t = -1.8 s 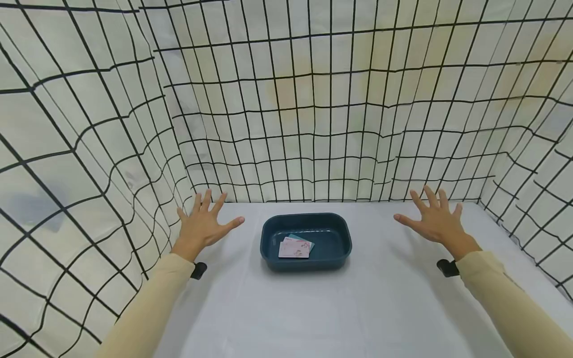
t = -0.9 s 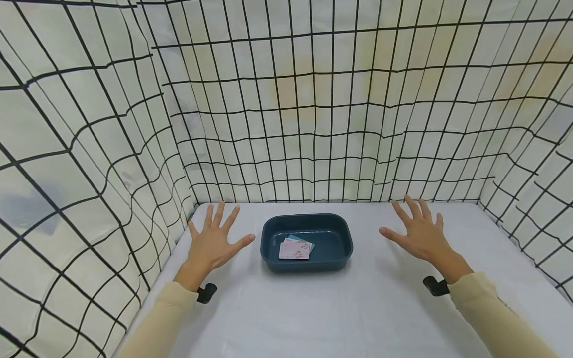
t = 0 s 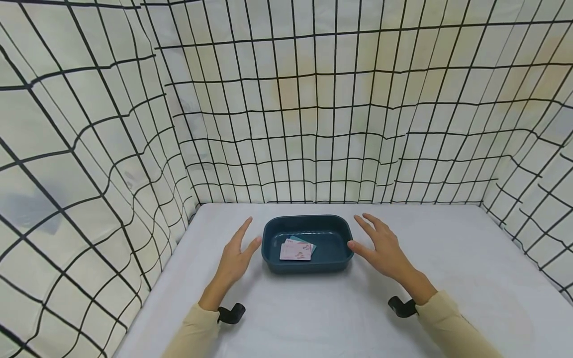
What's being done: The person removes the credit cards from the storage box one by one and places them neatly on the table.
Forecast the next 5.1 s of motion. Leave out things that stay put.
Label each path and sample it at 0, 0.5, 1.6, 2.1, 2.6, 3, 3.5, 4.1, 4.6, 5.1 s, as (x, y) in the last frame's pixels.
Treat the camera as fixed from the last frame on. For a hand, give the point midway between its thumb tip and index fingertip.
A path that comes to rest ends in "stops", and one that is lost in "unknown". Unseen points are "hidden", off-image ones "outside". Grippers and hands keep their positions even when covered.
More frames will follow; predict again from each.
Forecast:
left hand: (245, 226) (245, 226) (256, 234) (256, 234) unknown
right hand: (341, 229) (319, 231) (289, 231) (283, 237) (285, 246) (287, 249) (289, 251) (289, 251) (290, 247) (290, 244)

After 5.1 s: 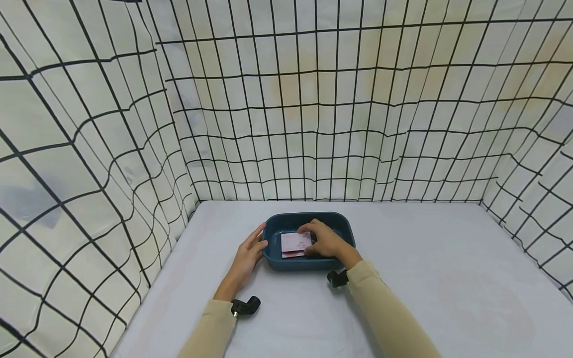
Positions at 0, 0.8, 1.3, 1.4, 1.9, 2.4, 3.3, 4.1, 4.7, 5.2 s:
pale pink credit card: (296, 242) (297, 235) (296, 232) (296, 231) (297, 228) (300, 225) (325, 217) (339, 214) (350, 212) (361, 212)
right hand: (290, 241) (292, 234) (291, 231) (291, 230) (292, 226) (295, 222) (320, 215) (335, 212) (345, 210) (356, 211)

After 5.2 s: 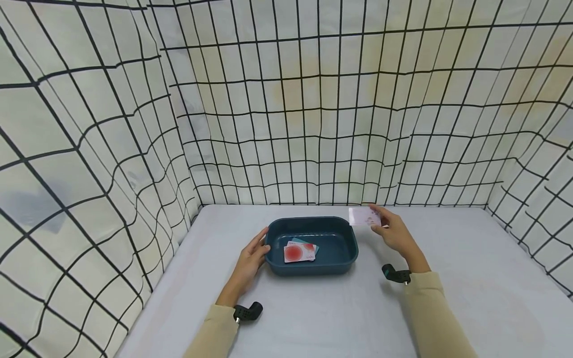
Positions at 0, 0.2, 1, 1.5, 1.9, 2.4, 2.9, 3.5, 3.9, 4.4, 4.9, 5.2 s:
pale pink credit card: (364, 216) (368, 218) (375, 231) (374, 233) (374, 233) (373, 230) (372, 226) (371, 224) stops
right hand: (359, 215) (363, 217) (370, 230) (369, 232) (368, 232) (367, 228) (366, 224) stops

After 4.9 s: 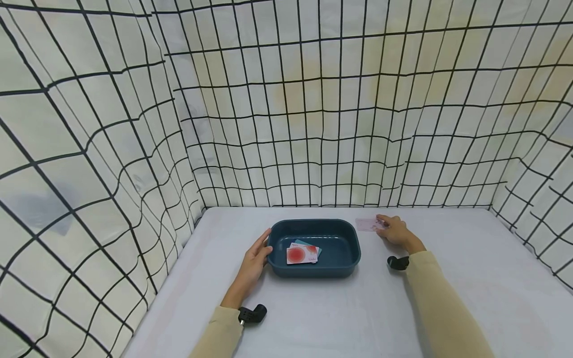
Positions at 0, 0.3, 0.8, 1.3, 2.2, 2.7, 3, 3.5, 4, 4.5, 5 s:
right hand: (366, 223) (366, 223) (366, 223) (370, 217) (357, 206) (324, 209) (306, 222) (294, 236) (294, 245) (296, 250) (298, 254)

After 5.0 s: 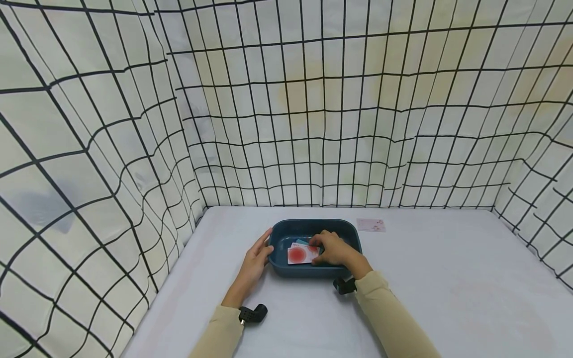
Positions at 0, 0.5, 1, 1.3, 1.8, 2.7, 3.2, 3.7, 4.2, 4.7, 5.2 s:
white credit card with red circle: (303, 255) (303, 256) (304, 254) (304, 253) (301, 248) (301, 242) (302, 238) (303, 233) (314, 225) (323, 221) (333, 217)
right hand: (299, 254) (300, 254) (301, 254) (301, 253) (299, 248) (299, 240) (299, 234) (300, 229) (310, 222) (319, 217) (330, 214)

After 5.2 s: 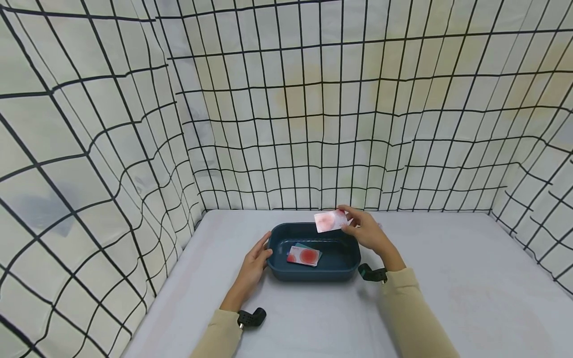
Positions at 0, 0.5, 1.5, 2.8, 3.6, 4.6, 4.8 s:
white credit card with red circle: (331, 220) (341, 218) (360, 216) (390, 228) (401, 234) (399, 229) (398, 228)
right hand: (329, 216) (338, 214) (359, 212) (389, 227) (401, 232) (399, 228) (397, 227)

